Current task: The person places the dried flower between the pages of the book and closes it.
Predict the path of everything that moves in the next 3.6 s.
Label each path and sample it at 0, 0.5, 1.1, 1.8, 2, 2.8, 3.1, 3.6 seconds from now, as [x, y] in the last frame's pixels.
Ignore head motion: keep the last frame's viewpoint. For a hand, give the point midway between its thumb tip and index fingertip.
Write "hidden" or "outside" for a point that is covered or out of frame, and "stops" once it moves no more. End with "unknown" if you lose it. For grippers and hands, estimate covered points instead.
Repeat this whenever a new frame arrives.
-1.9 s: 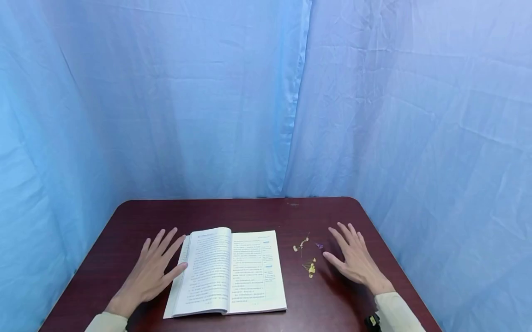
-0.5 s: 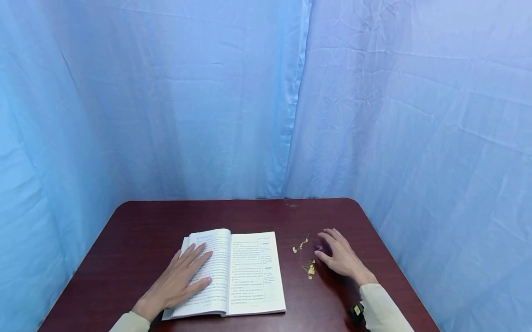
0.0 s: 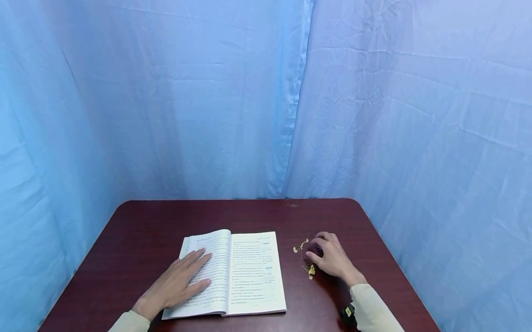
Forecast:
thin dried flower sprig: [302, 246] [302, 246] [303, 245] [302, 244] [304, 243] [300, 236] [289, 240] [274, 242]
right hand: [312, 248] [306, 255] [313, 251] [316, 250] [318, 248] [313, 242] [303, 245] [288, 247]

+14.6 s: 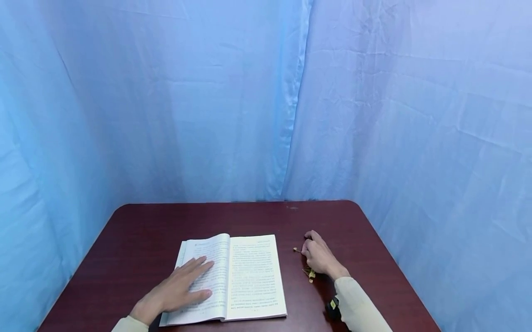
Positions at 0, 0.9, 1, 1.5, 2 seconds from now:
small pale yellow dried flower: [295, 250] [297, 246] [295, 245] [285, 246] hidden
right hand: [309, 252] [309, 248] [308, 247] [298, 249] unknown

